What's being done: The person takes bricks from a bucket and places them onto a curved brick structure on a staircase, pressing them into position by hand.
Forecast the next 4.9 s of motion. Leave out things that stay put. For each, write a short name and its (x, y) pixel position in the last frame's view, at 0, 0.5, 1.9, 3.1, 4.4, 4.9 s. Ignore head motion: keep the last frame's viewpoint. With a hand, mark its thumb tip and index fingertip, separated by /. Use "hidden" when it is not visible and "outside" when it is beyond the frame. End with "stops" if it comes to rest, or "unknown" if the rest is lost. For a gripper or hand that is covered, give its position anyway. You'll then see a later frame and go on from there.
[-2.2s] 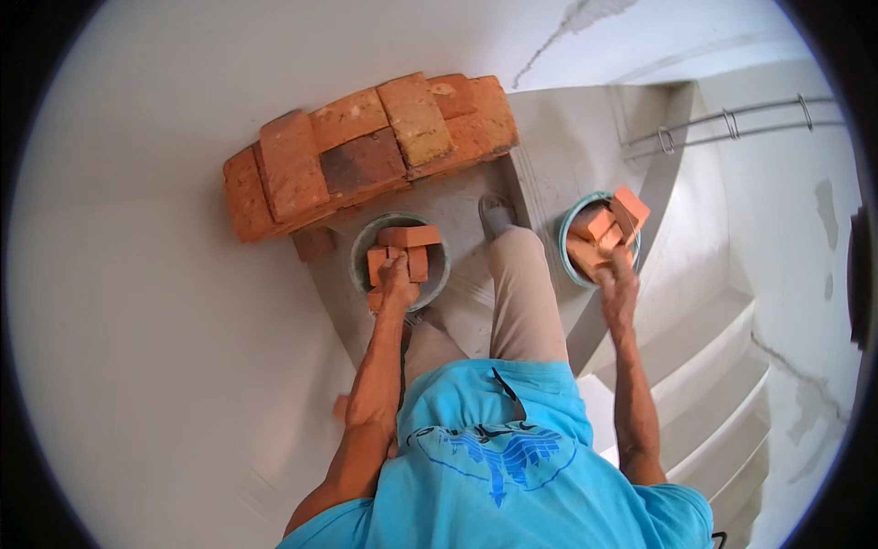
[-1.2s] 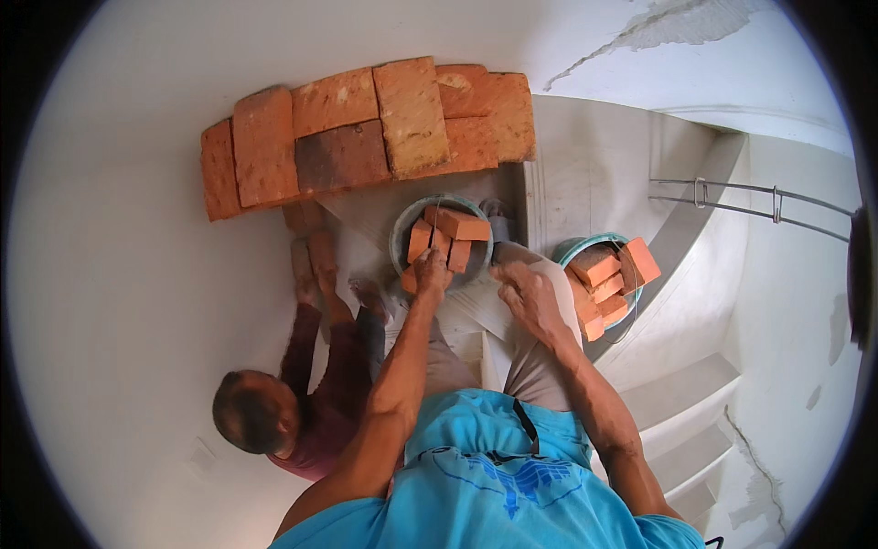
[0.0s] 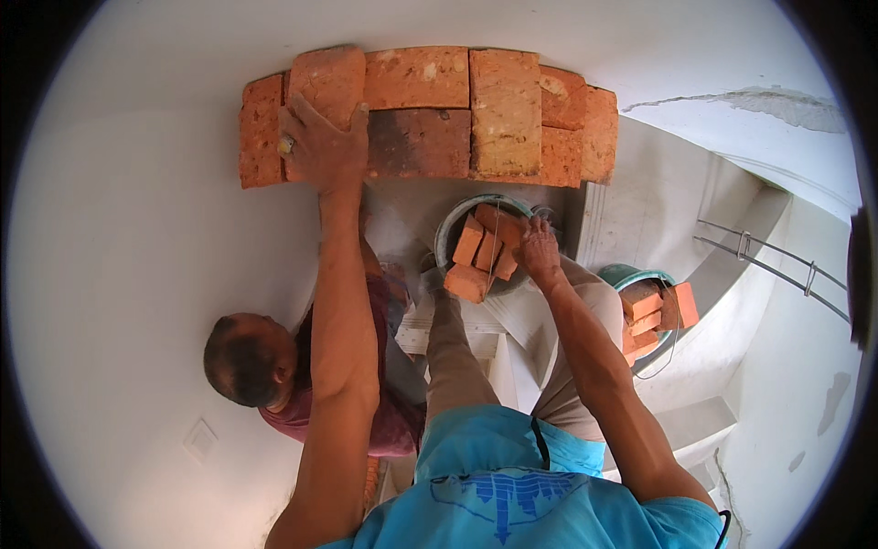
orange brick: (505, 226) (499, 224) (471, 218) (259, 135) (259, 120) (253, 128)
left hand: (361, 111)/(290, 97) (363, 115)/(293, 100) (375, 236)/(356, 220) (293, 131)/(236, 120) (293, 114)/(232, 104) (372, 114)/(299, 82)
right hand: (518, 252)/(525, 220) (515, 245)/(515, 227) (544, 274)/(530, 225) (513, 301)/(507, 283) (490, 295)/(488, 281) (480, 295)/(479, 282)

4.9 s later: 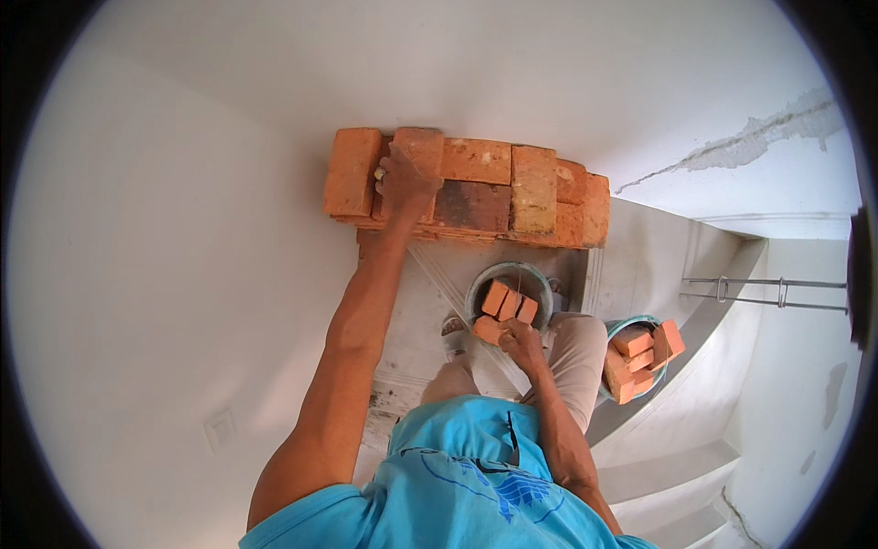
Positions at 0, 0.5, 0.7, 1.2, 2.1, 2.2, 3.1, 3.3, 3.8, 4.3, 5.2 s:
orange brick: (351, 173) (351, 173) (351, 173) (351, 173) (353, 251) (367, 294) (412, 409) (407, 403) (401, 383) (414, 372) (450, 359)
reddish speckled brick: (416, 167) (477, 285) (506, 310) (523, 311) (515, 314) (507, 306) (383, 231) (409, 275) (559, 256) (580, 209) (575, 199)
left hand: (442, 184)/(390, 149) (487, 290)/(454, 252) (519, 324)/(477, 277) (431, 223)/(388, 193) (365, 268)/(326, 247) (375, 313)/(340, 292) (423, 422)/(390, 410) (417, 416)/(385, 402) (409, 396)/(383, 379) (420, 387)/(392, 366) (452, 380)/(424, 348)
right hand: (506, 334)/(504, 326) (522, 303)/(506, 289) (526, 307)/(506, 297) (555, 309)/(520, 300) (526, 319)/(514, 291) (508, 315)/(505, 275) (404, 259)/(388, 212) (419, 305)/(413, 255) (557, 258)/(579, 233) (570, 209)/(600, 192) (588, 217)/(600, 206)

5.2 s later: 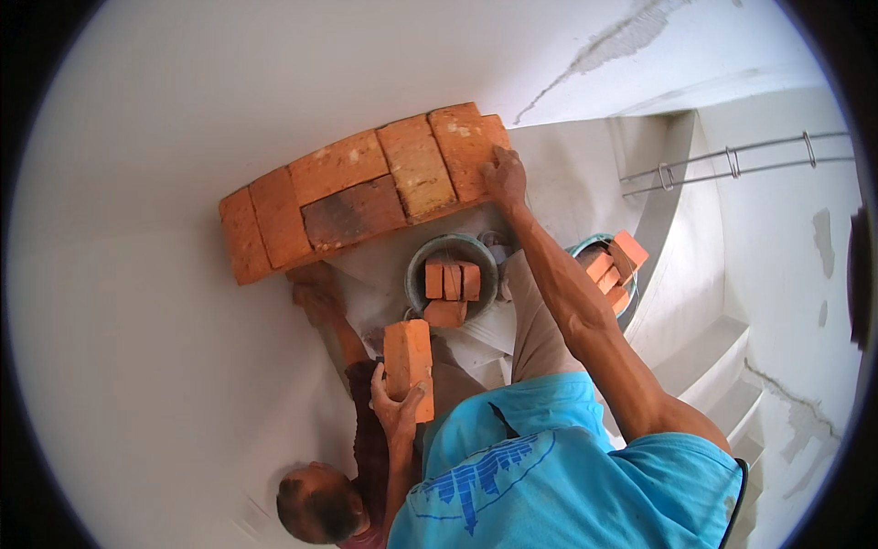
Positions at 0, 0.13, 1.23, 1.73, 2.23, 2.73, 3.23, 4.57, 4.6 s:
orange brick: (409, 368) (413, 356) (538, 186) (510, 150) (496, 151) stops
left hand: (421, 387)/(383, 366) (422, 379)/(383, 351) (398, 181)/(368, 155) (401, 180)/(372, 154) (402, 184)/(370, 159) (404, 179)/(372, 154) (399, 178)/(366, 153) (389, 183)/(375, 151) (388, 182)/(374, 151)
right hand: (487, 163)/(496, 146) (500, 178)/(512, 161) (534, 167)/(520, 165) (519, 145)/(520, 139) (507, 160)/(511, 149) (521, 169)/(518, 150) (581, 268)/(578, 252) (618, 255)/(628, 242) (618, 254)/(628, 243)

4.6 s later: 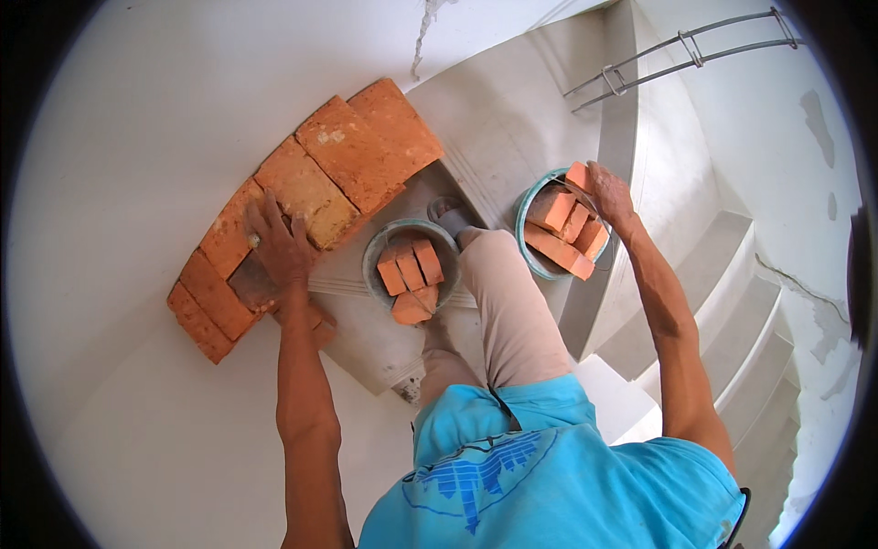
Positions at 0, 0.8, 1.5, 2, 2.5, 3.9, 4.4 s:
smooth pinkish-red brick: (582, 181) (571, 148) (398, 118) (389, 120) (384, 120) (348, 157) (348, 157)
right hand: (583, 187)/(592, 172) (619, 160)/(610, 151) (440, 140)/(437, 140) (462, 145)/(466, 152) (442, 136)/(444, 131) (559, 229)/(561, 193) (569, 248)/(579, 217)

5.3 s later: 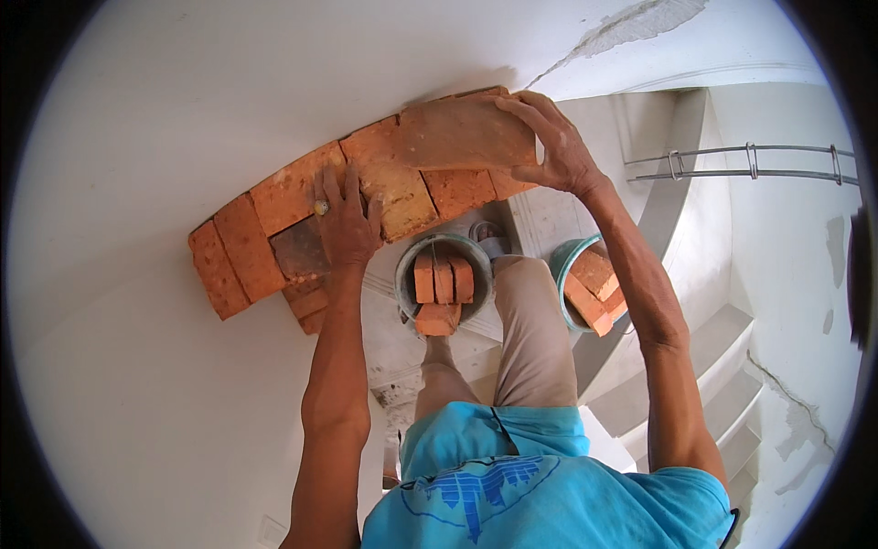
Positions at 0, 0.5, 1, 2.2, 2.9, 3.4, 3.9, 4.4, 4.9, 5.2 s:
light orange brick: hidden hidden hidden (581, 296) (615, 279) (499, 193) (494, 188) stops
right hand: (519, 168)/(499, 100) (491, 165)/(468, 107) (482, 142)/(449, 112) (587, 323)/(596, 302) (646, 296)/(642, 250) (541, 172)/(522, 154) (535, 159)/(539, 151) (535, 160)/(545, 153) (525, 210)/(511, 221) (513, 203)/(499, 215)

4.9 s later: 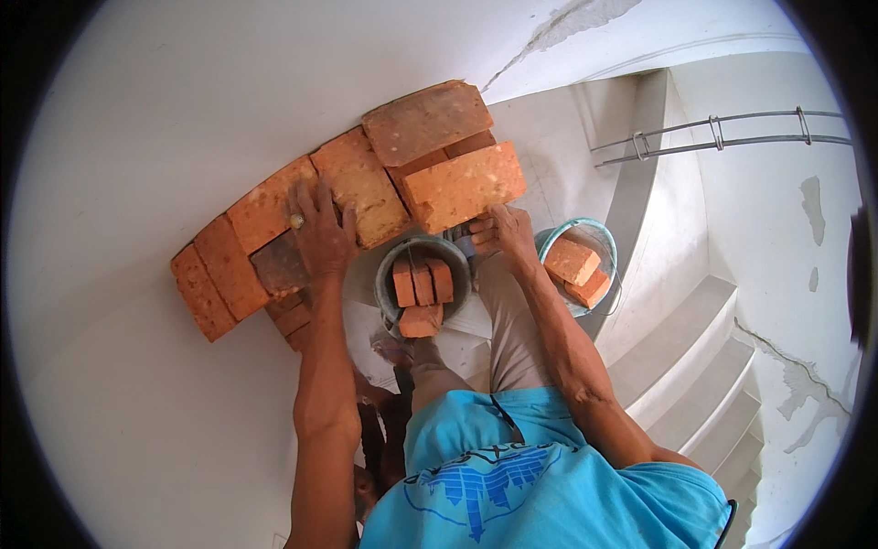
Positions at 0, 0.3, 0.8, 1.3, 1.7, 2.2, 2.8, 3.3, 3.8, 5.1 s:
orange spotted brick: (589, 287) (589, 287) (589, 287) (593, 283) (592, 289) (590, 293) (394, 337) (317, 287) (317, 181) (324, 173)
left hand: (349, 204)/(323, 176) (349, 206)/(321, 177) (344, 205)/(318, 178) (340, 207)/(314, 181) (345, 207)/(320, 179) (366, 210)/(326, 173) (423, 350)/(380, 271) (345, 303)/(293, 249) (328, 210)/(298, 147) (315, 203)/(313, 165)
right hand: (494, 206)/(482, 217) (482, 200)/(470, 213) (515, 233)/(507, 231) (572, 258)/(589, 263) (575, 279)/(593, 271) (609, 311)/(623, 282) (450, 310)/(429, 267) (451, 304)/(438, 290) (447, 297)/(439, 293) (570, 280)/(579, 253)

